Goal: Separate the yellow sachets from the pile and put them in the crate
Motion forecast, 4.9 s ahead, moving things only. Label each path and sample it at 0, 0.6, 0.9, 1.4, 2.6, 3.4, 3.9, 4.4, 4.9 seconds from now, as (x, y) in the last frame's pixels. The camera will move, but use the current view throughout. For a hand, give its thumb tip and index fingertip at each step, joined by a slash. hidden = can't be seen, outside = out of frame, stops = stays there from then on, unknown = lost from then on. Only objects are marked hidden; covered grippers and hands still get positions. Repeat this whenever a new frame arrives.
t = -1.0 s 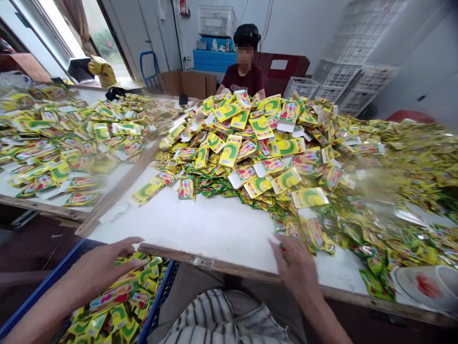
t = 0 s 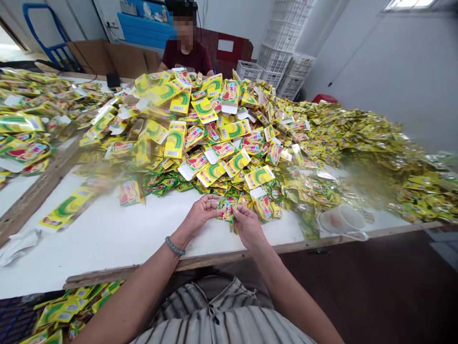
yellow printed carton: (130, 192) (130, 192) (130, 192) (130, 192) (130, 192) (130, 192) (130, 192) (161, 197) (197, 202)
small green sachet: (226, 207) (224, 209) (227, 211) (203, 202) (208, 204) (208, 208) hidden hidden hidden
small bunch of yellow and green sachets: hidden hidden hidden (233, 211) (231, 207) (217, 208) (220, 213) (215, 216) (220, 185)
left hand: (226, 211)/(221, 201) (224, 210)/(222, 204) (226, 208)/(223, 207) (210, 202)/(205, 197) (208, 203)/(202, 202) (218, 202)/(213, 204) (178, 192)/(175, 185) unknown
right hand: (232, 208)/(232, 212) (225, 213)/(227, 212) (233, 209)/(237, 210) (236, 213)/(232, 208) (227, 204)/(228, 205) (219, 202)/(219, 199) (217, 209)/(216, 207) (212, 211)/(212, 210) (216, 183)/(214, 181)

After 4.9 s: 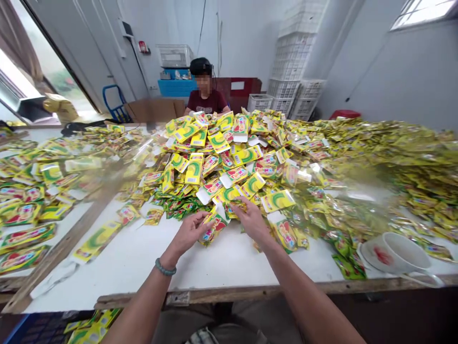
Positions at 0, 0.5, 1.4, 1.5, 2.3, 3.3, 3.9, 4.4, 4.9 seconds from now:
yellow printed carton: (213, 226) (218, 229) (210, 230) (212, 233) (209, 234) (210, 231) (213, 232) (212, 231) (210, 229)
small bunch of yellow and green sachets: (235, 208) (229, 218) (230, 211) (227, 216) hidden hidden hidden hidden hidden
left hand: (215, 223)/(217, 219) (221, 233)/(220, 227) (216, 223)/(215, 217) (216, 224)/(215, 218) (217, 221)/(216, 217) (209, 215)/(205, 210) (212, 220)/(207, 211) (211, 218)/(209, 212) (208, 218)/(208, 211)
right hand: (231, 207)/(230, 204) (225, 216)/(224, 215) (225, 214)/(225, 217) (224, 217)/(224, 220) (212, 226)/(212, 226) (220, 216)/(215, 218) (222, 220)/(217, 218) (221, 218)/(218, 222) (222, 219)/(215, 217)

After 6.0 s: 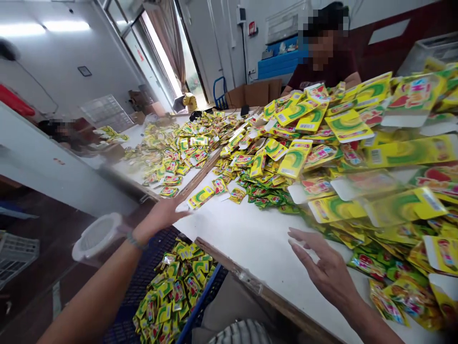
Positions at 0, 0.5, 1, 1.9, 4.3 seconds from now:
yellow printed carton: (201, 197) (234, 213) (302, 276) (293, 247) (281, 233)
small bunch of yellow and green sachets: hidden hidden hidden (341, 257) (334, 249)
left hand: (191, 215)/(189, 201) (236, 204)/(234, 204) (312, 275)/(316, 261) (302, 245)/(293, 237) (347, 247)/(335, 236)
right hand: (296, 246)/(289, 233) (290, 251)/(285, 235) (345, 297)/(317, 263) (342, 256)/(347, 259) (398, 252)/(378, 240)

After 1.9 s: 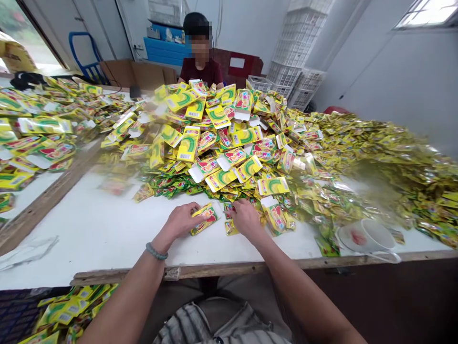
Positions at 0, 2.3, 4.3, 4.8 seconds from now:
yellow printed carton: (203, 219) (192, 212) stops
small bunch of yellow and green sachets: (230, 210) (225, 206) (237, 200) (231, 200)
left hand: (207, 214)/(201, 211) (230, 201)/(224, 197) (234, 202)/(232, 189) (233, 198)/(227, 184)
right hand: (231, 209)/(233, 209) (249, 192)/(243, 190) (239, 195)/(241, 194) (234, 198)/(234, 198)

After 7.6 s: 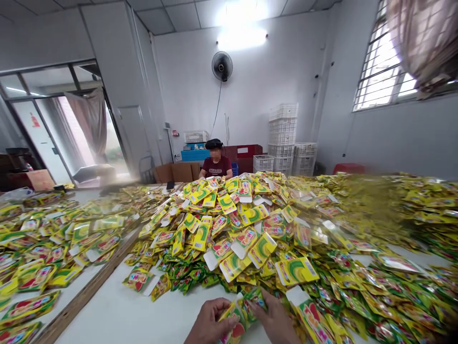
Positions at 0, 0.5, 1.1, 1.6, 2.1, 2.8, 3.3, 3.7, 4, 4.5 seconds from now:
yellow printed carton: (233, 324) (236, 316) (229, 327) (229, 306) (228, 320) (229, 325) (224, 317) outside hidden hidden
yellow printed carton: (137, 280) (137, 280) (137, 280) (137, 280) (137, 280) (137, 280) (137, 280) (137, 280) (138, 276) (145, 299)
small bunch of yellow and green sachets: (253, 304) (248, 296) hidden hidden hidden hidden hidden hidden hidden hidden
small yellow sachet: (160, 287) (160, 287) (160, 287) (160, 287) (160, 287) (160, 287) (160, 287) (160, 287) (159, 285) (187, 332)
left hand: (240, 319)/(240, 317) (242, 315)/(243, 309) (240, 308)/(240, 303) (231, 291)/(222, 277) (233, 298)/(223, 287) (233, 301)/(231, 291) (229, 292)/(226, 285) outside (148, 299)/(157, 277) (186, 328)/(181, 302)
right hand: (248, 301)/(243, 291) (245, 299)/(246, 288) (241, 305)/(238, 305) (239, 298)/(238, 288) (239, 300)/(234, 297) (239, 300)/(233, 298) (233, 310)/(226, 289) (229, 325)/(225, 312) (233, 323)/(229, 320) (233, 320)/(228, 320)

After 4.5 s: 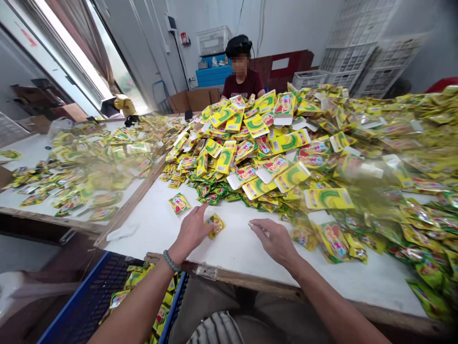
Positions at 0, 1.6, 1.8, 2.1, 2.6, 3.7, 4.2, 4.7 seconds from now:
yellow printed carton: (179, 204) (179, 204) (179, 204) (179, 204) (179, 204) (174, 207) (243, 223) (241, 223)
small yellow sachet: (215, 226) (262, 216) (259, 220) (257, 224) (253, 223) (253, 229) (269, 215) (268, 218)
small green sachet: hidden (242, 210) (247, 219) (247, 219) hidden hidden hidden hidden
left hand: (214, 224)/(209, 208) (238, 206)/(235, 209) (249, 213)/(244, 216) (250, 214)/(248, 216) (251, 216)/(245, 218) (173, 214)/(173, 206) (247, 221)/(244, 220) (243, 220)/(242, 218)
right hand: (254, 225)/(250, 225) (260, 218)/(262, 211) (261, 218)/(264, 207) (255, 223)/(260, 217) (256, 221)/(259, 213) (251, 229)/(253, 233) (266, 213)/(263, 209) (266, 213)/(264, 211)

